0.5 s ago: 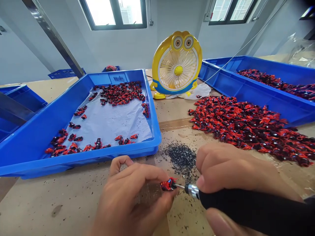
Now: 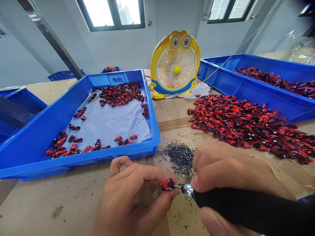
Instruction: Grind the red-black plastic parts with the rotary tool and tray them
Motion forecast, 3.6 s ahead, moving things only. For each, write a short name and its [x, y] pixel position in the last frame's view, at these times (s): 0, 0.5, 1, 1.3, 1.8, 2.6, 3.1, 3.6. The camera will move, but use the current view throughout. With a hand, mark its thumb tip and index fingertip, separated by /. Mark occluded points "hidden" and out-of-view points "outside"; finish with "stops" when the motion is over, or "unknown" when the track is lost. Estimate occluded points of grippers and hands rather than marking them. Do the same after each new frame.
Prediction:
small red-black plastic part: [167, 185] [167, 185] [167, 185] [167, 188] [167, 186] [168, 190] [166, 195] [151, 119]
black rotary tool: [246, 207] [247, 206] [242, 206] [254, 198] [253, 200] [254, 195] [255, 188] [222, 178]
left hand: [163, 181]/[167, 183] [161, 181]/[168, 184] [159, 181]/[166, 185] [159, 184]/[167, 184] [161, 182]/[169, 183] [169, 188]/[167, 188] [172, 195]/[164, 193] [164, 118]/[156, 113]
right hand: [188, 198]/[195, 188] [201, 202]/[196, 190] [193, 199]/[194, 192] [220, 220]/[214, 195] [214, 227]/[211, 189] [186, 228]/[205, 174] [226, 190]/[215, 179] [160, 172]/[165, 173]

